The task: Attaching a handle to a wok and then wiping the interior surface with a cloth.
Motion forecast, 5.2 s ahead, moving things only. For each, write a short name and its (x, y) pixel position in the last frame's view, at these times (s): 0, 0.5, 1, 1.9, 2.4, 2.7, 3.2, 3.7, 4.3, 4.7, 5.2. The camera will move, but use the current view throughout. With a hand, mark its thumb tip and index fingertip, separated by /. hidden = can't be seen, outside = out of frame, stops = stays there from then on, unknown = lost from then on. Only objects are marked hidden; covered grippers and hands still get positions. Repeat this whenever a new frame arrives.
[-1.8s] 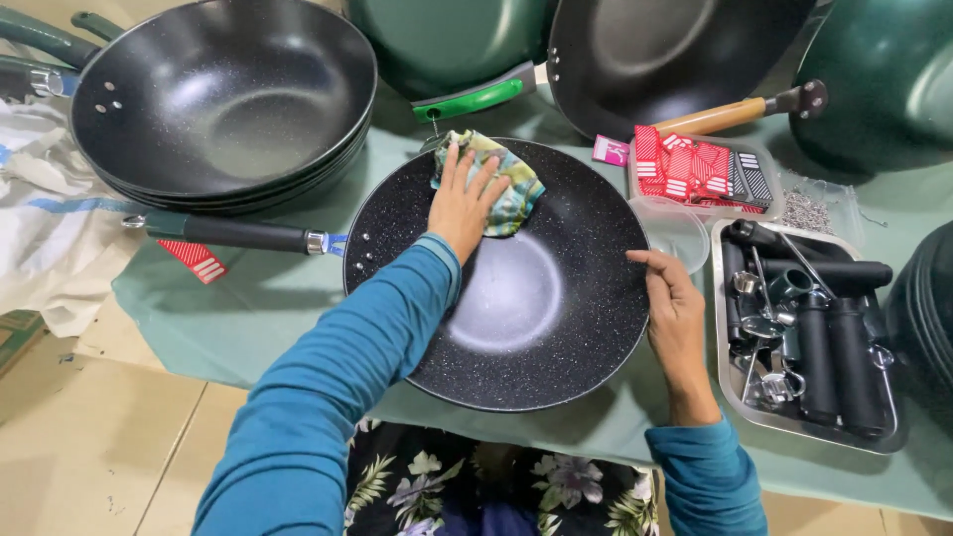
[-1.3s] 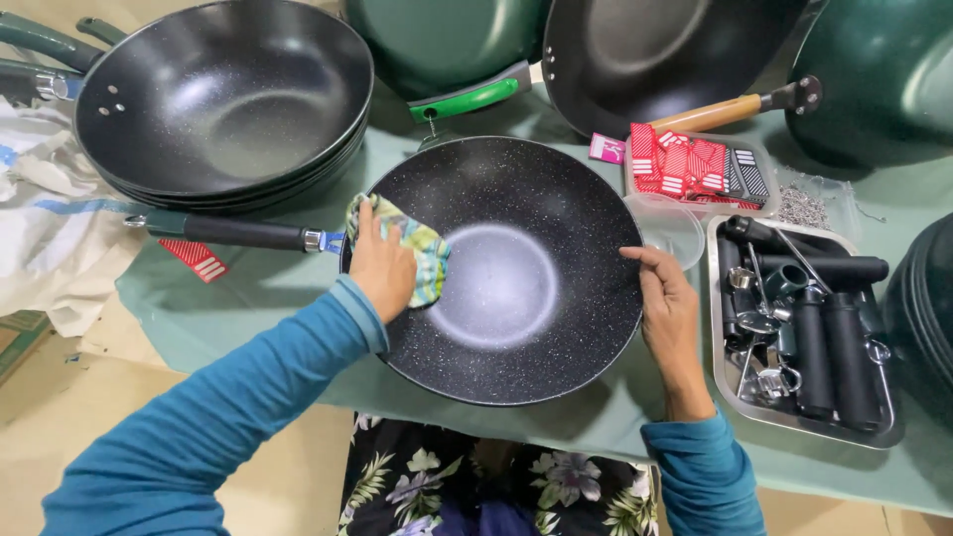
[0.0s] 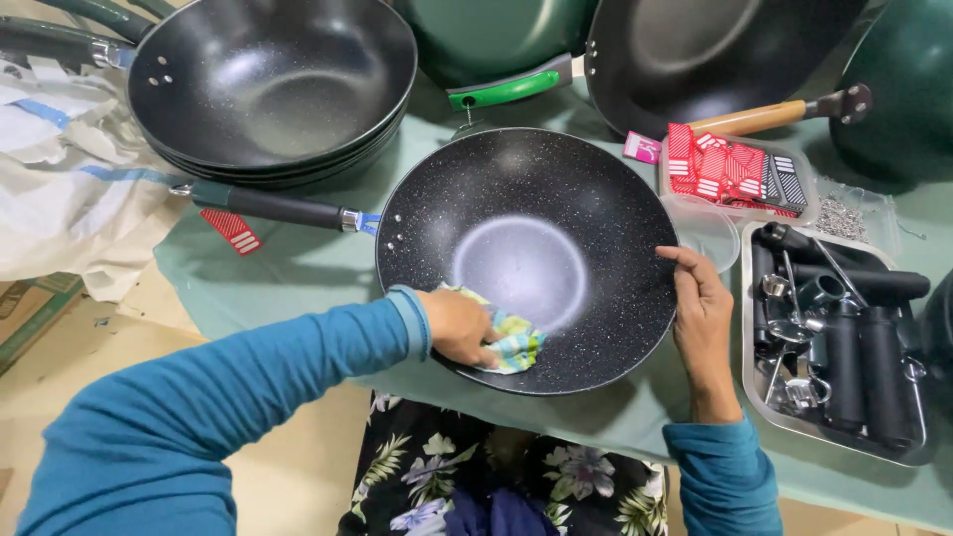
green patterned cloth: (500, 332) (459, 289) (611, 355) (405, 289) (606, 349) (615, 288) (591, 299) (591, 299) (477, 239) (515, 314) (445, 271)
left hand: (503, 364)/(495, 343) (465, 328)/(460, 297) (614, 388)/(613, 352) (425, 323)/(408, 313) (622, 391)/(605, 347) (632, 314)/(625, 283) (406, 220)/(422, 200) (336, 241)/(364, 217) (362, 246)/(380, 232) (365, 245)/(383, 234) (367, 243)/(384, 243)
right hand: (684, 272)/(661, 251) (680, 272)/(660, 251) (682, 271)/(662, 249) (679, 271)/(658, 250) (681, 269)/(662, 247) (683, 271)/(662, 250) (688, 273)/(666, 253) (641, 272)/(607, 242) (487, 283)/(444, 238) (548, 327)/(490, 310) (436, 296)/(415, 264)

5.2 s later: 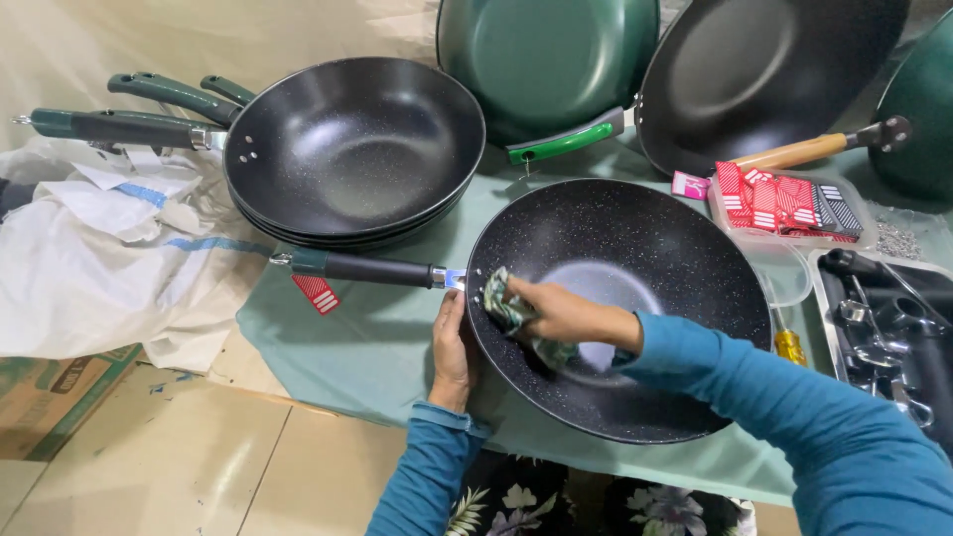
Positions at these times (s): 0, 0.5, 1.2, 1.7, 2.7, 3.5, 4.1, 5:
green patterned cloth: (521, 314) (519, 254) (513, 196) (527, 195) (631, 207) (595, 365) (547, 330) (466, 305)
left hand: (459, 293)/(474, 292) (460, 294)/(475, 296) (462, 294)/(476, 292) (458, 290)/(472, 293) (458, 293)/(472, 283) (460, 299)/(471, 288) (463, 300)/(473, 291) (441, 298)/(462, 285)
right hand: (524, 340)/(499, 310) (526, 271)/(508, 236) (526, 217)/(502, 205) (535, 224)/(510, 201) (629, 229)/(602, 225) (626, 380)/(586, 381) (550, 343)/(519, 319) (490, 310)/(451, 327)

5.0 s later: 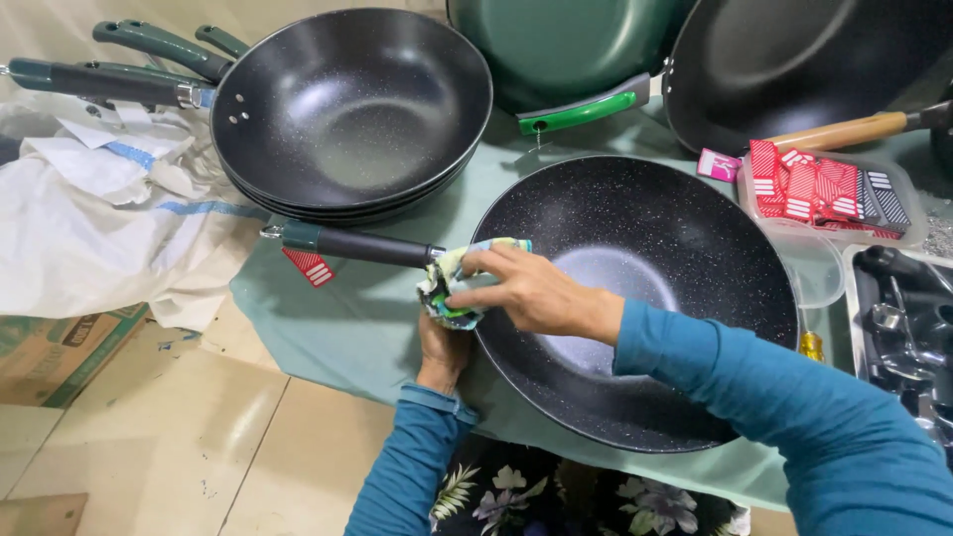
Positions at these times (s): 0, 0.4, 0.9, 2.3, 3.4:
black speckled wok: (630, 302) (629, 298) (628, 297) (628, 292) (663, 212)
green patterned cloth: (463, 281) (503, 174) (721, 205) (794, 410) (794, 410)
left hand: (439, 271)/(463, 258) (425, 274)/(472, 267) (427, 273)/(472, 271) (452, 271)/(482, 266) (501, 261)/(499, 237)
right hand: (491, 286)/(448, 301) (530, 196)/(492, 183) (714, 210)/(715, 182) (753, 319)/(747, 304) (808, 260)/(808, 236)

